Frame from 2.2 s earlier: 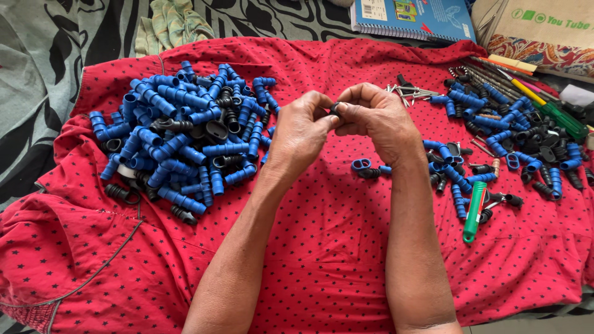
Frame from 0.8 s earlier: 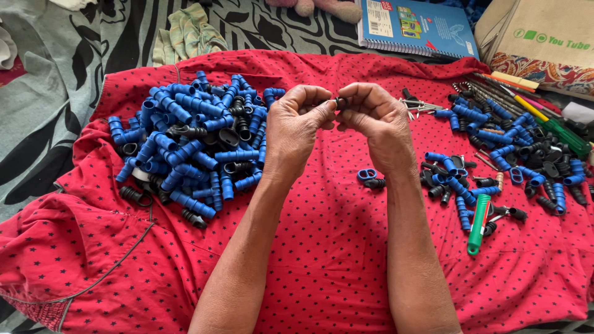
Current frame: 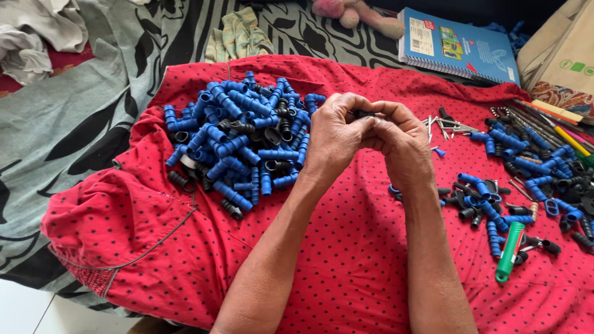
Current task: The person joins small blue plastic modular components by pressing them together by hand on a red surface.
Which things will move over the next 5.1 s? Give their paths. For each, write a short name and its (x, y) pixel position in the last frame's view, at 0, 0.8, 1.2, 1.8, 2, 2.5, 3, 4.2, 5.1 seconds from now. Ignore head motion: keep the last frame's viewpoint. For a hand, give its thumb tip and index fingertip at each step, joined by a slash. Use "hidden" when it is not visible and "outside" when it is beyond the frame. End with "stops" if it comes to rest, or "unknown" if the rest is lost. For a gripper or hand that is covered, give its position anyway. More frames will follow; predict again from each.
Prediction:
black ribbed plastic connector: (364, 114) hidden hidden (243, 105) stops
short black ribbed connector: (399, 197) (399, 197) (399, 197) (399, 197) (414, 198) (399, 180) (393, 163) (397, 143) (390, 142)
black plastic tube: (443, 191) (443, 191) (443, 191) (443, 191) (442, 188) (424, 178) hidden (389, 165) (389, 165)
blue double-ring plastic piece: (394, 188) (394, 188) (394, 188) (394, 188) (392, 184) (389, 173) hidden (381, 174) (381, 174)
blue ribbed plastic tube: (435, 197) (435, 197) (435, 197) (435, 197) (434, 197) (423, 191) (405, 177) stops
left hand: (372, 119)/(369, 109) (260, 71)/(256, 66) (253, 69)/(251, 70) (404, 197)/(408, 172) (410, 208)/(416, 190) (397, 187)/(400, 165) (387, 170)/(392, 161) (387, 144)/(388, 139) (391, 146)/(394, 135)
right hand: (380, 117)/(373, 107) (276, 92)/(271, 83) (347, 115)/(344, 107) (442, 194)/(432, 179) (437, 202)/(431, 180) (423, 178)/(415, 163) (403, 171)/(400, 158) (409, 146)/(398, 136) (400, 138)/(395, 136)

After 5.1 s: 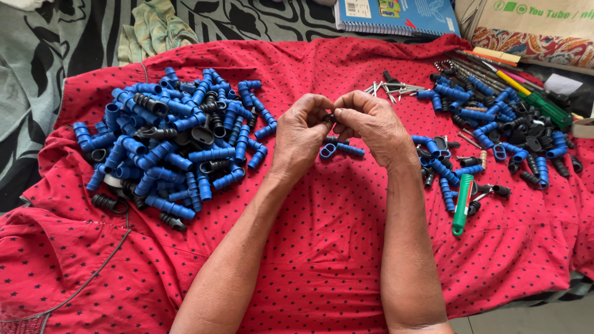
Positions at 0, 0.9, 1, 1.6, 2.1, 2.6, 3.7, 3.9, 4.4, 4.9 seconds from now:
short black ribbed connector: (331, 117) (330, 114) (329, 111) (330, 115) (325, 105) (309, 88) (189, 75) stops
black plastic tube: (334, 140) (334, 140) (334, 140) (334, 140) (334, 140) (334, 140) (334, 140) (333, 139) (331, 137) (322, 120)
left hand: (331, 121)/(332, 108) (330, 116)/(329, 108) (327, 113)/(326, 106) (325, 118)/(326, 113) (318, 104)/(317, 94) (314, 90)/(316, 84) (311, 91)/(293, 64) (334, 121)/(330, 96) (326, 132)/(322, 113) (322, 117)/(318, 115)
right hand: (338, 111)/(333, 110) (337, 111)/(335, 109) (339, 109)/(334, 107) (336, 114)/(333, 110) (334, 107)/(328, 102) (316, 101)/(318, 89) (304, 87)/(295, 79) (337, 114)/(335, 109) (334, 150)/(328, 136) (320, 129)/(323, 119)

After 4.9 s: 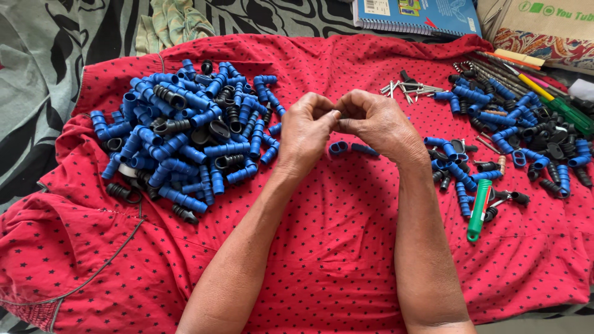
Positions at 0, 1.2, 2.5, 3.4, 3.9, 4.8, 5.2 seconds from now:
black plastic tube: (336, 115) (330, 98) (325, 95) (306, 78) (240, 65) (153, 108) (153, 108)
left hand: (336, 113)/(332, 111) (331, 102)/(331, 95) (327, 99)/(328, 89) (313, 79)/(325, 80) (258, 61)/(253, 53) (260, 62)/(257, 36) (355, 124)/(369, 112)
right hand: (334, 125)/(337, 114) (353, 87)/(347, 88) (343, 88)/(340, 99) (316, 91)/(317, 82) (275, 63)/(274, 60) (253, 66)/(246, 53) (353, 110)/(353, 110)

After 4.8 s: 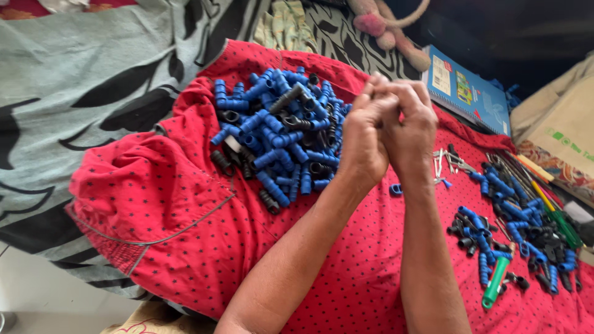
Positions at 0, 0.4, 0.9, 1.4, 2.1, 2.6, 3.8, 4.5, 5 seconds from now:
blue double-ring plastic piece: (395, 189) hidden hidden hidden (418, 152) (421, 148) (415, 140) (423, 136) (414, 141)
left hand: (383, 99)/(377, 75) (427, 177)/(439, 170) (398, 187)/(400, 174) (405, 176)/(403, 167) (413, 154)/(414, 145) (420, 149)/(420, 143) (417, 140)/(410, 128) (413, 137)/(410, 129) (411, 136)/(406, 124)
right hand: (379, 100)/(382, 88) (430, 164)/(428, 164) (400, 197)/(393, 182) (403, 188)/(394, 177) (422, 154)/(418, 146) (429, 147)/(424, 144) (422, 153)/(411, 134) (425, 143)/(425, 132) (418, 153)/(420, 134)

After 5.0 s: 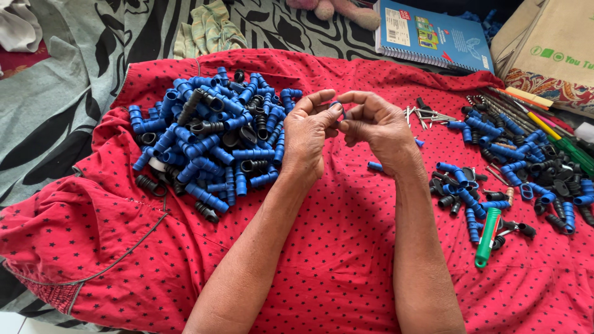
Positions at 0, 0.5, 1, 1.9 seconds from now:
blue double-ring plastic piece: (338, 109) (351, 106) (347, 101) (234, 64)
left hand: (337, 105)/(333, 93) (342, 104)/(342, 98) (338, 102)/(336, 95) (244, 73)/(246, 47)
right hand: (343, 120)/(343, 101) (347, 114)/(350, 103) (351, 108)/(359, 98) (250, 78)/(231, 55)

